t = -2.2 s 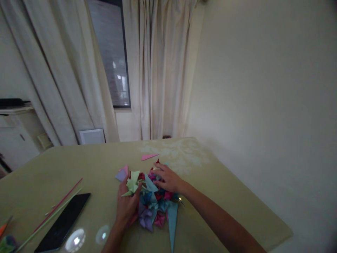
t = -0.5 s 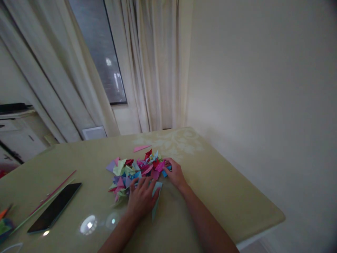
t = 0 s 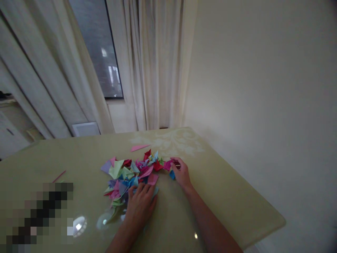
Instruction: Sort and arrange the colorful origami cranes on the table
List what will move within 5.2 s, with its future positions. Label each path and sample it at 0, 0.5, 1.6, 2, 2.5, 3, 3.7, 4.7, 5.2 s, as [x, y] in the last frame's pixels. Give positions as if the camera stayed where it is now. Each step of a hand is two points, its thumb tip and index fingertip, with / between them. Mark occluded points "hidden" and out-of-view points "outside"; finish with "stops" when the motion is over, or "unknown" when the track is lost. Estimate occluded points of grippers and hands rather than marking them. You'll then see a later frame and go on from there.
pile of colorful origami: [131, 177] [131, 178] [125, 183] stops
light blue folded paper triangle: [156, 192] hidden [142, 173] [142, 174] [150, 174] [158, 179] hidden hidden hidden
pink folded paper triangle: [153, 180] [153, 180] [154, 190] [155, 192] [158, 179] [151, 174] hidden [123, 179] [134, 178]
pink folded paper triangle: [146, 171] [146, 171] [146, 171] [146, 171] [146, 171] [146, 171] [146, 171] [152, 170] [157, 173]
magenta origami crane: [168, 165] [178, 156] [180, 166] stops
left hand: [151, 195]/[154, 188] [150, 192]/[153, 189] [139, 175]/[141, 175] [145, 175]/[144, 178] [149, 181]/[148, 167] [148, 187]/[154, 170] unknown
right hand: [172, 163]/[170, 159] [183, 156]/[183, 156] [154, 189]/[155, 175] [157, 185]/[158, 181] [161, 168]/[162, 172] [161, 170]/[157, 175] [180, 158]/[178, 160] [158, 171]/[153, 171] [165, 173]/[160, 173]

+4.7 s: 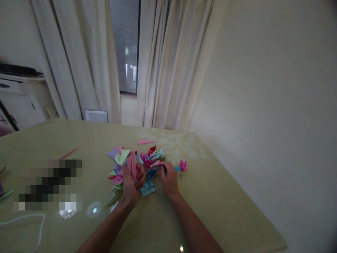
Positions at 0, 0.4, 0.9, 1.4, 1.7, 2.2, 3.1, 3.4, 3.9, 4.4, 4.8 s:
pink folded paper triangle: [132, 164] [141, 166] [144, 166] [154, 166] [153, 166] hidden hidden hidden [187, 215] stops
pink folded paper triangle: [157, 164] [164, 166] [163, 171] [156, 168] [155, 168] [169, 175] [193, 188] [185, 210] [178, 204] [189, 208] [183, 209]
blue origami crane: [177, 169] [177, 169] [177, 169] [177, 169] [177, 169] [177, 169] [177, 169] [177, 169] [167, 171] [184, 168] [181, 170]
left hand: [126, 162]/[138, 170] [138, 162]/[149, 168] [139, 162]/[148, 171] [156, 174]/[154, 173] [156, 175]/[152, 172] unknown
right hand: [162, 166]/[157, 165] [171, 167]/[167, 167] [168, 162]/[167, 163] [159, 171]/[160, 172] [158, 173]/[160, 174] [160, 168]/[158, 168] [199, 178]/[197, 183] [189, 190]/[193, 182] [163, 174]/[161, 167] [177, 171]/[178, 167] [175, 173]/[177, 162]

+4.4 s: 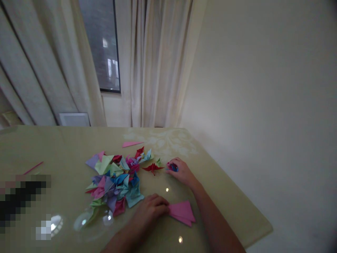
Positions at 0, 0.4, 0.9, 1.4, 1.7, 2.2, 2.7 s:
pink folded paper triangle: [182, 219] [182, 219] [171, 227] [178, 234] [178, 231] stops
pink folded paper triangle: [181, 210] [175, 212] [168, 216] [177, 222] stops
magenta origami crane: [171, 165] [171, 165] [171, 165] [174, 162] [181, 161] [180, 162] [177, 163]
left hand: [165, 213]/[170, 215] [156, 211]/[161, 218] [153, 222]/[154, 225] [161, 231]/[162, 226] stops
right hand: [167, 171]/[168, 168] [165, 174]/[166, 162] [169, 175]/[170, 167] [169, 165]/[172, 162] [180, 157]/[179, 161] [167, 167]/[167, 160] [161, 173]/[156, 166]

